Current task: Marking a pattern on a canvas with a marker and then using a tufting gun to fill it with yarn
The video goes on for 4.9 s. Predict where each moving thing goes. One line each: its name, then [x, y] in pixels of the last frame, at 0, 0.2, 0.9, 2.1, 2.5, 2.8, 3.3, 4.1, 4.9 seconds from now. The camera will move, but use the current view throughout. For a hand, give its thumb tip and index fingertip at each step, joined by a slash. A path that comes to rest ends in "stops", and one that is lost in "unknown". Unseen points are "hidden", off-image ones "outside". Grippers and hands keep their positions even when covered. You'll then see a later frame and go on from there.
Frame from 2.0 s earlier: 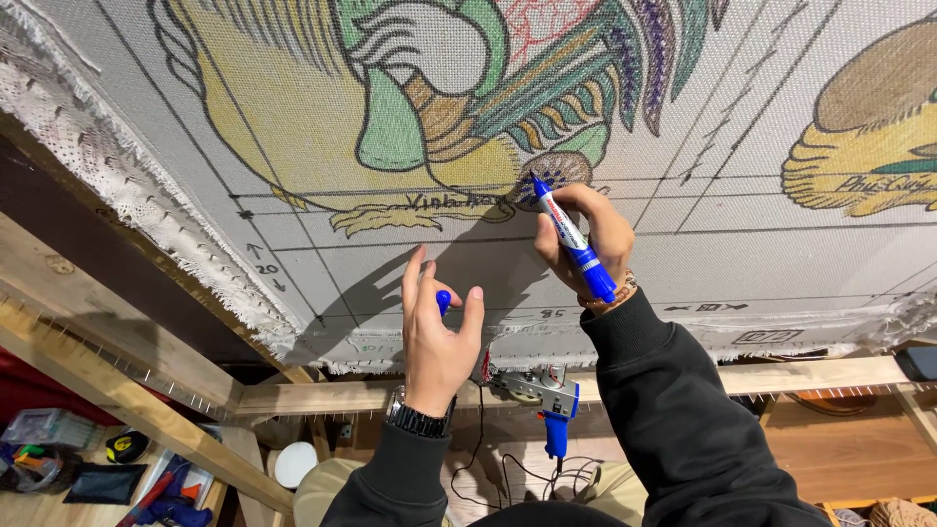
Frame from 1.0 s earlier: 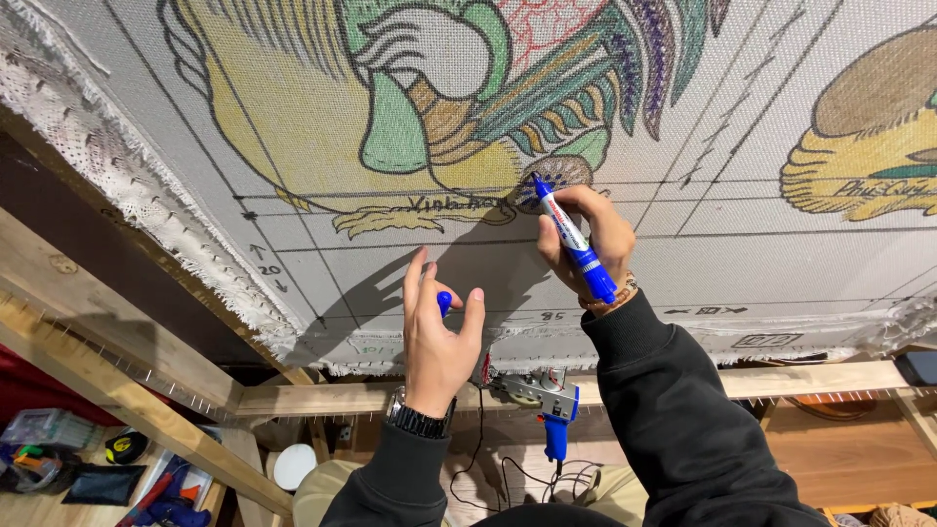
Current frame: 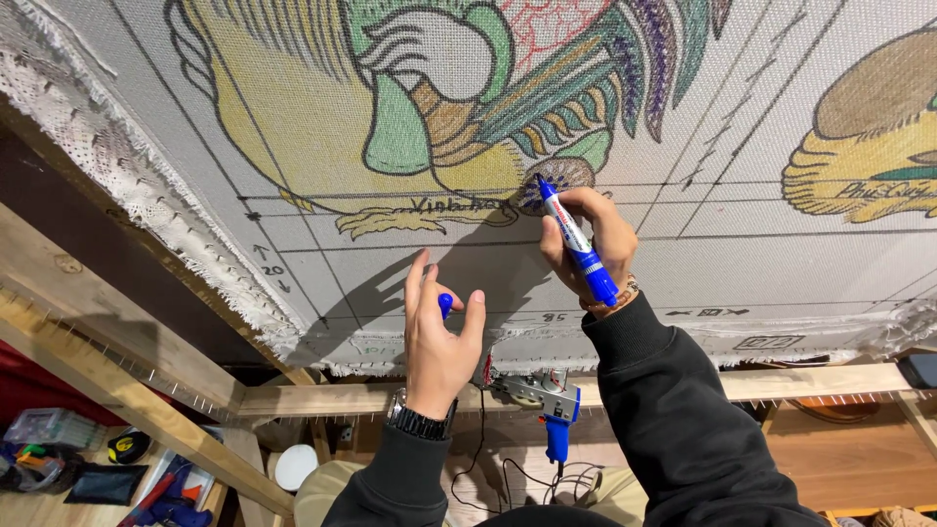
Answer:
blue and white marker: [577, 243] [575, 242] [577, 244] [581, 245] [583, 245] [601, 241] [596, 229] stops
right hand: [549, 216]/[564, 197] [547, 217]/[561, 195] [549, 219]/[563, 197] [551, 219]/[566, 199] [552, 220]/[567, 199] [570, 215]/[586, 196] [560, 207]/[573, 185] stops

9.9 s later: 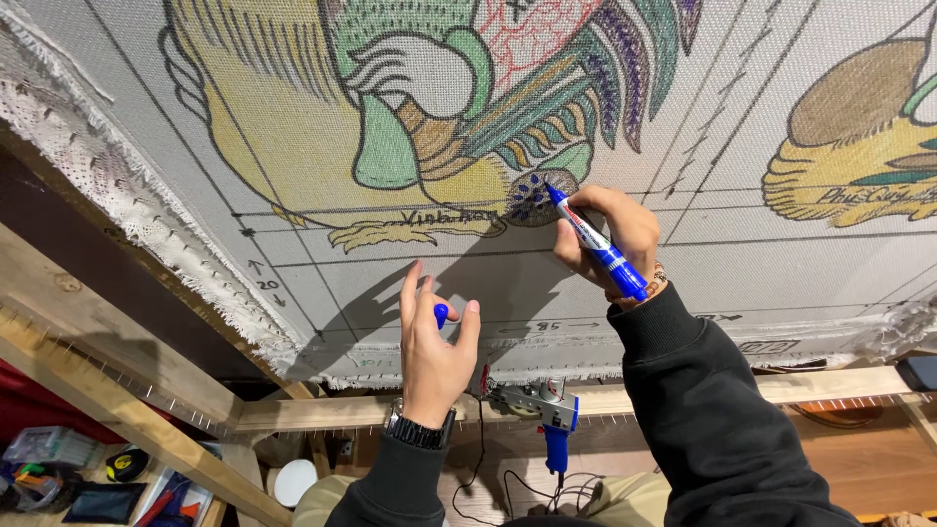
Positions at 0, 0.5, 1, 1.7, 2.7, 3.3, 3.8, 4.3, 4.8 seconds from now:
right hand: [560, 216]/[570, 199] [561, 211]/[572, 194] [562, 216]/[573, 198] [557, 216]/[568, 198] [560, 216]/[571, 198] [562, 217]/[572, 199] [557, 215]/[568, 195] [557, 214]/[568, 197] [576, 223]/[588, 206]

